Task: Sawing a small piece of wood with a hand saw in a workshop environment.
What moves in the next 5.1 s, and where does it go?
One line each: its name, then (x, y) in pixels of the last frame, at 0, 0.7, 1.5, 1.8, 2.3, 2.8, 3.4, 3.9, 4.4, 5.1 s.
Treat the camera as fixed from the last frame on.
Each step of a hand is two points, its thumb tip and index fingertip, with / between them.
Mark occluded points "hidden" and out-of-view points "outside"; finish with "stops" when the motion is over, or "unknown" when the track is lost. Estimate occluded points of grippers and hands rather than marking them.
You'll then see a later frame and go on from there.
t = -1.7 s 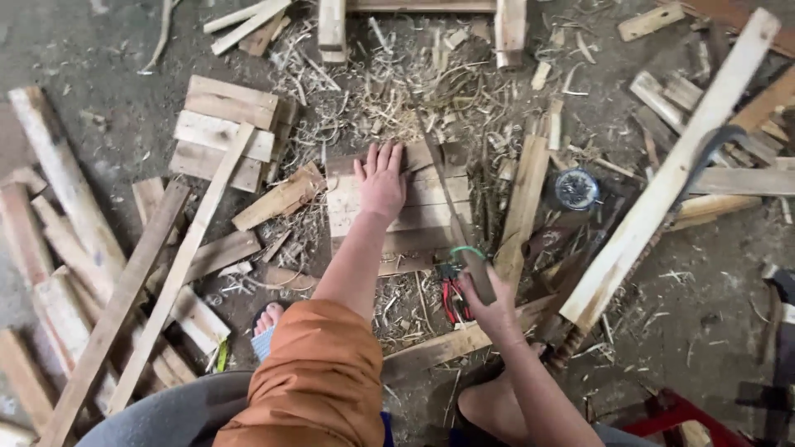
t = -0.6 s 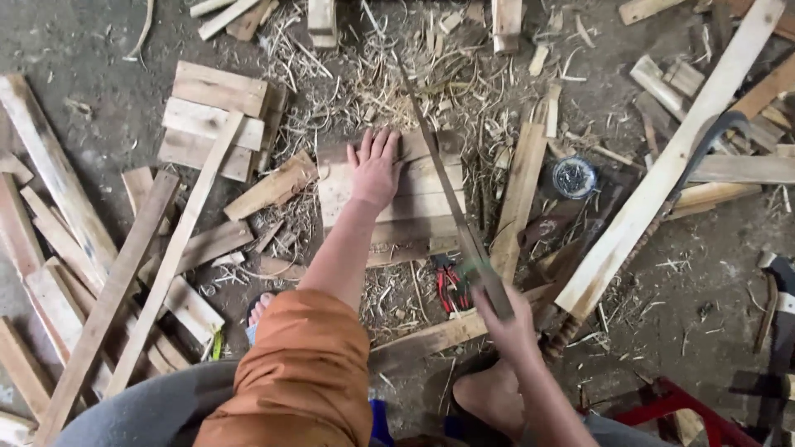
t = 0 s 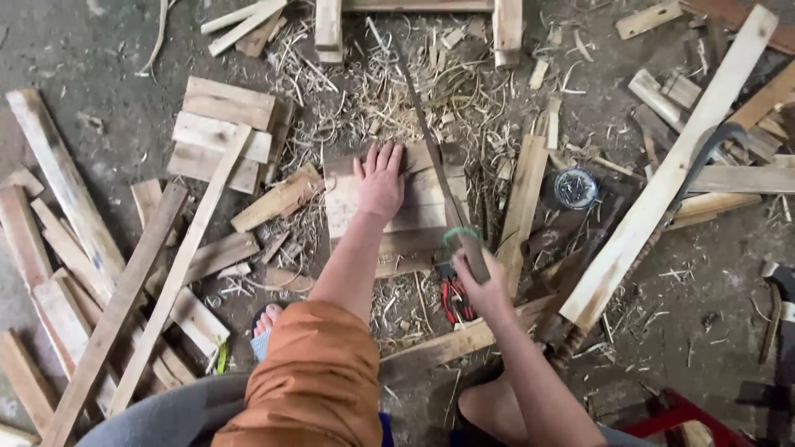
hand saw with green band on handle: (442, 178) (448, 197) (453, 213) (448, 199) (456, 215) (455, 210) (445, 185) (449, 204) (454, 207) (448, 195)
right hand: (457, 272)/(460, 271) (467, 297)/(470, 306) (465, 306)/(469, 311) (457, 285)/(459, 283) (473, 311)/(475, 316) (469, 302)/(470, 312) (457, 271)/(461, 274) (461, 292)/(464, 285) (469, 299)/(470, 302) (459, 277)/(460, 275)

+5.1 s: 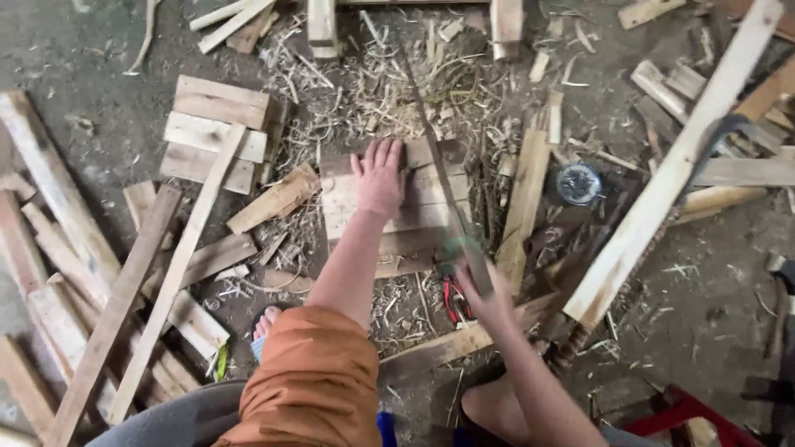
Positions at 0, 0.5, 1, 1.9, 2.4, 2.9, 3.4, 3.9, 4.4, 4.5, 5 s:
hand saw with green band on handle: (447, 192) (453, 207) (455, 207) (448, 188) (443, 163) (442, 174) (457, 206) (454, 212) (456, 199) (453, 197) (443, 173)
right hand: (459, 277)/(460, 275) (474, 303)/(475, 306) (469, 300)/(470, 308) (473, 283)/(472, 286) (461, 264)/(464, 269) (460, 267)/(465, 274) (483, 308)/(484, 308) (473, 300)/(472, 306) (472, 301)/(475, 309) (477, 293)/(480, 301) (462, 270)/(464, 273)

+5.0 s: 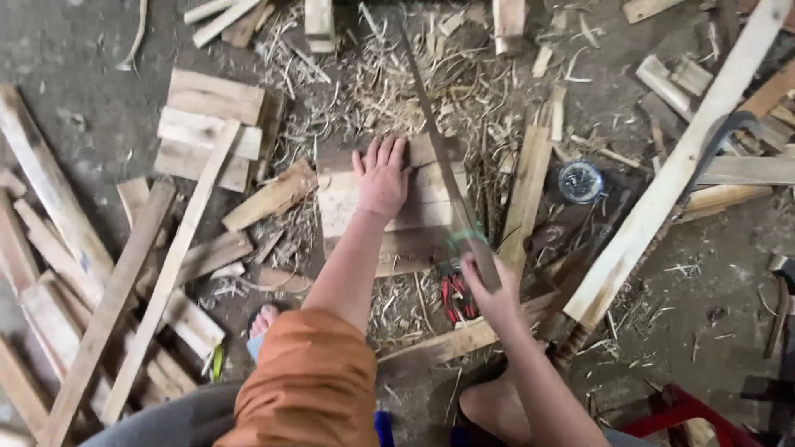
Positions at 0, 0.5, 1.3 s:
hand saw with green band on handle: (446, 171) (455, 199) (455, 189)
right hand: (464, 271)/(466, 275) (463, 294)/(470, 303) (465, 289)/(467, 287)

